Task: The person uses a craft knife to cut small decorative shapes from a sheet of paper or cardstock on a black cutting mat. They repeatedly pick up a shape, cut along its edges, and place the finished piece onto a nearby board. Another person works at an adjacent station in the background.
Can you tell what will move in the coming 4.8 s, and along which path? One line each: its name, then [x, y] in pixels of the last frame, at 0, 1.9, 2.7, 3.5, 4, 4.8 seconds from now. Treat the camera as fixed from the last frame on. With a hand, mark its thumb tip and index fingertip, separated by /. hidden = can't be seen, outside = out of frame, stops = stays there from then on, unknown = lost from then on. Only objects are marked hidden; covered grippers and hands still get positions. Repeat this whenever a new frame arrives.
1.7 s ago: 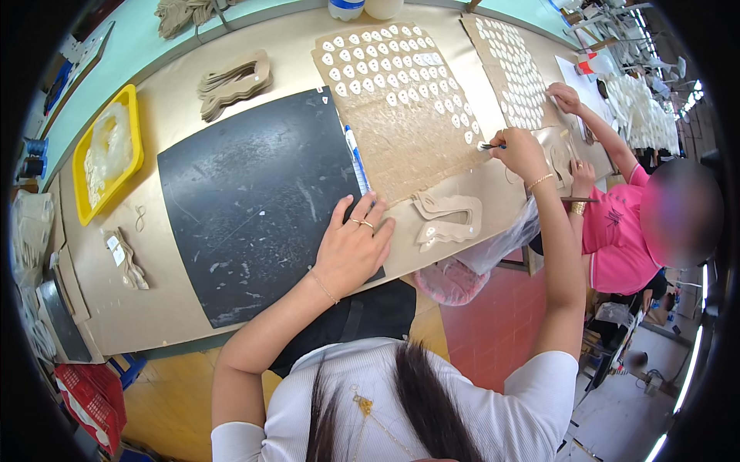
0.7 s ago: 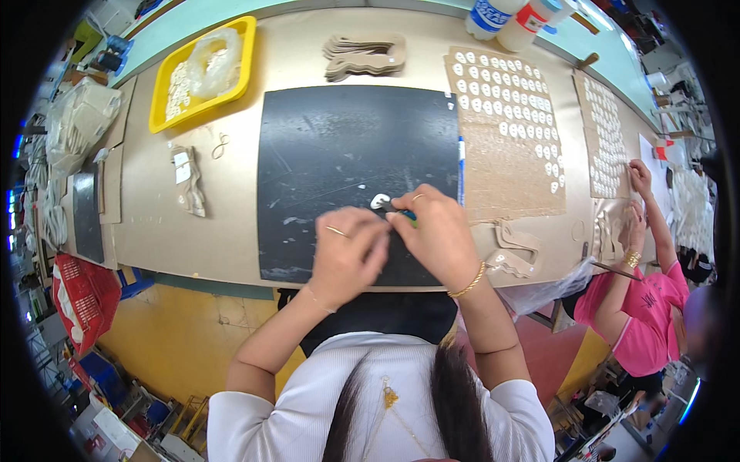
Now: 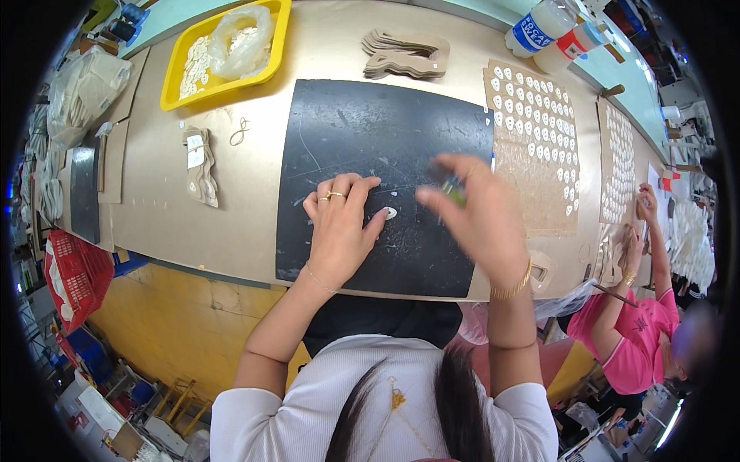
thread snips: [451, 192] [418, 202] [416, 203] [412, 195] stops
beige U-shaped cutout: hidden [420, 189] [421, 187] [417, 180] [417, 178] [418, 168]
left hand: [380, 214]/[375, 180] [366, 251]/[377, 228] [367, 248]/[385, 220] [373, 248]/[382, 223] [368, 248]/[384, 217] [369, 246]/[388, 215]
right hand: [428, 185]/[440, 167] [398, 210]/[413, 203] [399, 214]/[416, 201] [402, 212]/[422, 201] [402, 210]/[412, 197] [396, 209]/[413, 189]

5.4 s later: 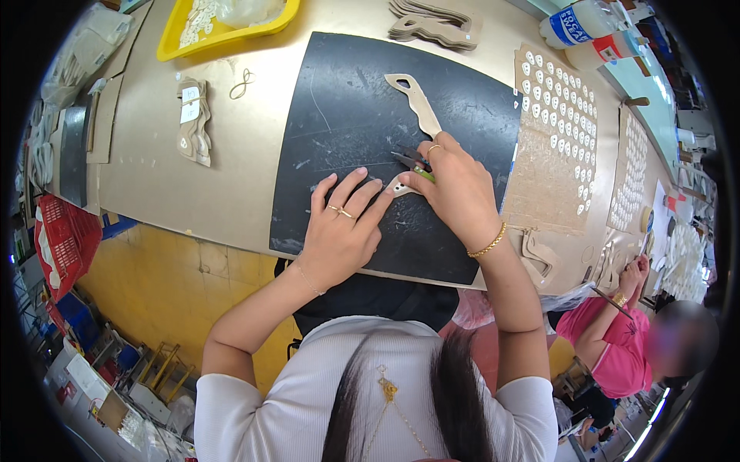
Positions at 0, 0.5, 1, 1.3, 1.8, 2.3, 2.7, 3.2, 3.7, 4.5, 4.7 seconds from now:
thread snips: [416, 166] [441, 166] [466, 166] [467, 178] [524, 238] [553, 277] [583, 231] [577, 208] [584, 209] [421, 166] [415, 172]
small white perforated patch: [399, 188] [405, 185] [403, 185] [430, 202] [473, 231] [516, 264] [518, 262] [518, 262] [518, 262] hidden hidden
beige U-shaped cutout: [438, 137] [454, 161] [455, 169] [457, 181] [519, 240] [544, 270] [546, 263] stops
small white perforated patch: [580, 209] [580, 209] [580, 209] [580, 209] [580, 209] [580, 209] [580, 209] [578, 208] [586, 203] [413, 166] [409, 172]
left hand: [372, 221]/[389, 192] [373, 213]/[393, 181] [379, 206]/[394, 175] [390, 223]/[403, 198] [379, 231]/[389, 193] [372, 225]/[388, 192] [444, 249]/[471, 233] [465, 253]/[487, 240] [469, 255]/[495, 240] [388, 181]/[390, 160] [395, 172]/[391, 145]
right hand: [406, 178]/[422, 160] [464, 158]/[469, 148] [453, 160]/[464, 152] [451, 174]/[461, 168] [511, 227]/[509, 228] [551, 267]/[548, 269] [577, 234]/[585, 231] [584, 211]/[583, 213] [577, 214]/[579, 213] [428, 177]/[433, 176] [416, 191]/[424, 187]

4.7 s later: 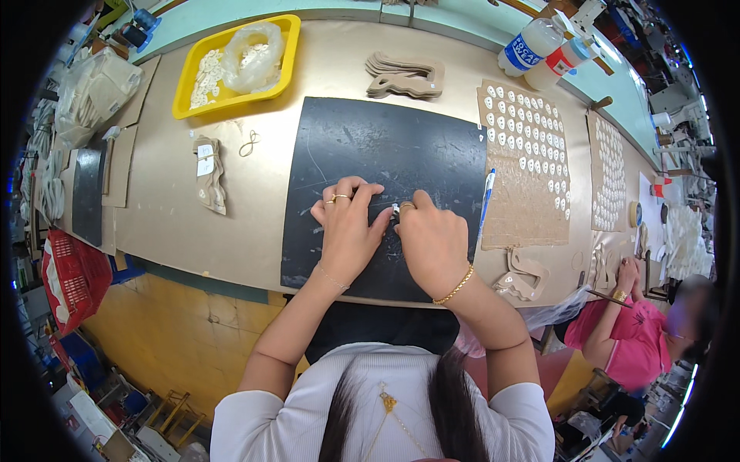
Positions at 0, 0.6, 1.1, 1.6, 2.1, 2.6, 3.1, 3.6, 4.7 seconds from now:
thread snips: [400, 210] [430, 89] [416, 89] [427, 202] [422, 205] [422, 206] [423, 203] [422, 201] [454, 177]
beige U-shaped cutout: hidden [419, 78] [413, 81] [433, 178] [436, 185] [437, 186] [436, 183] [438, 181] [442, 160]
left hand: [384, 213]/[377, 190] [386, 208]/[383, 195] [382, 208]/[381, 191] [363, 233]/[368, 216] [369, 240]/[379, 224] [371, 247]/[388, 223] [375, 247]/[391, 223] [380, 246]/[393, 219] [436, 242]/[423, 219]
right hand: [402, 227]/[409, 222] [422, 92]/[424, 81] [403, 92]/[408, 83] [403, 211]/[409, 205] [401, 212]/[421, 214] [401, 211]/[424, 212] [406, 209]/[422, 210] [408, 208]/[421, 206] [431, 185]/[442, 190]

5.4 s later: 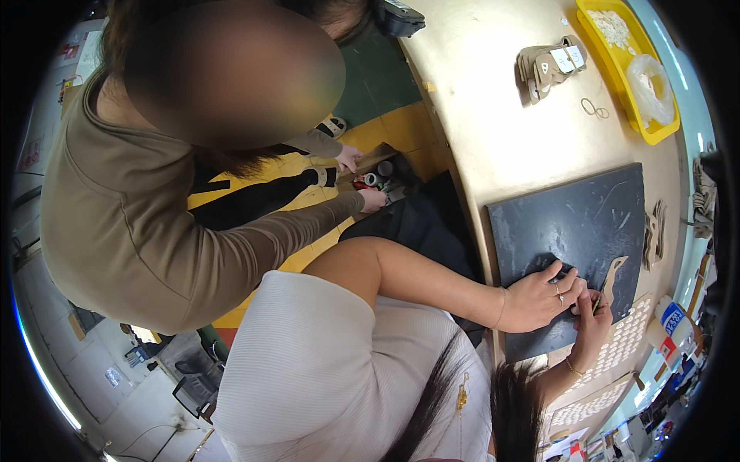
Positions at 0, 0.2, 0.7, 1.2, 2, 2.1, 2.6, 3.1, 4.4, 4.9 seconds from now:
thread snips: [595, 304] [597, 302] [597, 303] [597, 301] [561, 320] [552, 312] [550, 299] [548, 305] [586, 287] [584, 276]
left hand: [549, 311]/[564, 292] [550, 311]/[565, 291] [556, 311]/[570, 290] [555, 309]/[576, 287] [534, 296]/[562, 283] [535, 294]/[564, 283] [538, 282]/[562, 278] [564, 270]/[574, 262] [545, 279]/[565, 276] [534, 285]/[563, 281]
right hand: [585, 286]/[581, 296] [586, 285]/[582, 296] [586, 286]/[582, 296] [585, 286]/[585, 299] [570, 312]/[583, 297] [561, 312]/[575, 290] [555, 303]/[573, 282] [554, 308]/[571, 288] [581, 286]/[586, 281] [576, 277]/[582, 279]

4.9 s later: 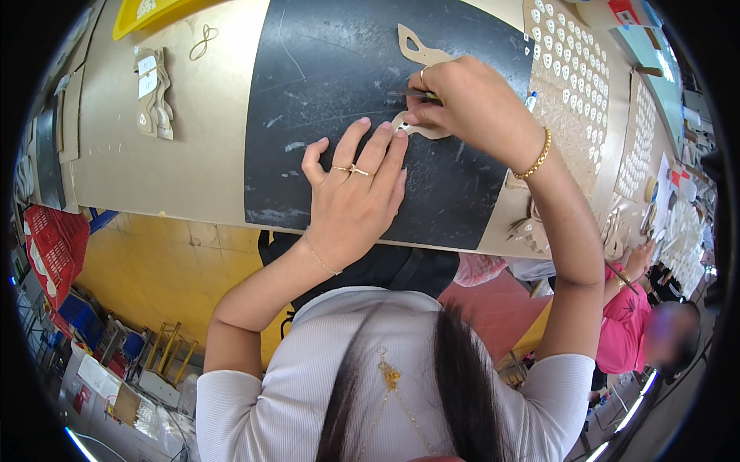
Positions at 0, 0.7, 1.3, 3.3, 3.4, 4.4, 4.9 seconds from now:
thread snips: [421, 96] [425, 96] [418, 95] [482, 109] [496, 119] [458, 97] [468, 105]
beige U-shaped cutout: [445, 64] [441, 62] [435, 58] [457, 101] [462, 101] [420, 89] [441, 114]
left hand: [392, 174]/[403, 136] [396, 174]/[403, 134] [397, 172]/[403, 131] [385, 169]/[401, 128] [384, 167]/[400, 123] [420, 123]/[417, 115] [424, 142]/[429, 127]
right hand: [414, 111]/[426, 100] [415, 108]/[424, 99] [413, 106]/[418, 94] [474, 103]/[484, 95] [469, 110]/[481, 101] [444, 93]/[429, 74] [440, 106]/[439, 105]

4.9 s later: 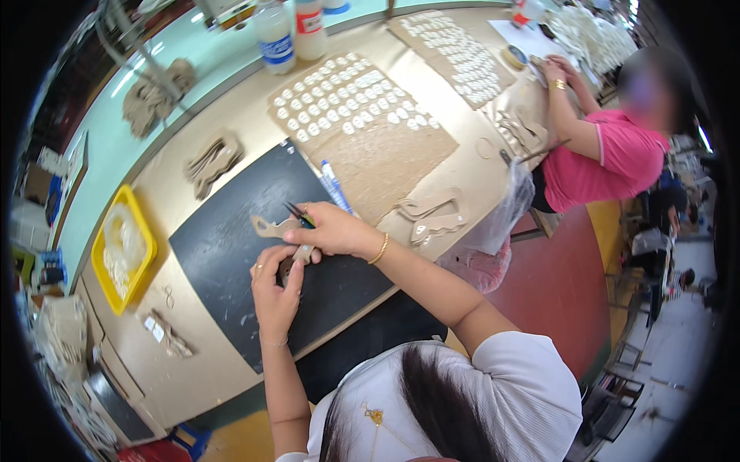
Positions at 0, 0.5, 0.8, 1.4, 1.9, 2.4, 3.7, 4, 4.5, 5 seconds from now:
thread snips: [301, 216] [338, 212] [419, 213] [464, 166] [422, 122] [421, 122] hidden [237, 150] [222, 161] [307, 214]
small white perforated patch: hidden [310, 268] [365, 246] [425, 233] [425, 233] [425, 233] hidden hidden hidden hidden
beige U-shaped cutout: [294, 237] [327, 225] [392, 223] [449, 206] stops
small white perforated patch: [412, 124] [412, 124] [412, 124] [412, 124] [415, 125] [414, 125] [289, 269] stops
beige U-shaped cutout: [219, 161] [219, 161] [219, 161] [219, 161] [219, 161] [219, 161] [219, 161] [219, 153] [213, 162] [290, 202]
left hand: [299, 261]/[295, 251] [299, 257]/[299, 247] [297, 264]/[297, 251] [325, 264]/[325, 246] [388, 258]/[387, 236] [388, 258]/[386, 238] [293, 271]/[280, 263] [291, 268]/[280, 262] [287, 269]/[284, 264] [269, 283]/[262, 269]
right hand: [283, 238]/[291, 232] [321, 222]/[327, 214] [397, 216]/[402, 212] [454, 169]/[463, 162] [431, 119]/[431, 121] [427, 124]/[429, 120] [302, 249]/[298, 230] [231, 162]/[234, 150] [218, 161]/[216, 156] [295, 238]/[299, 230]

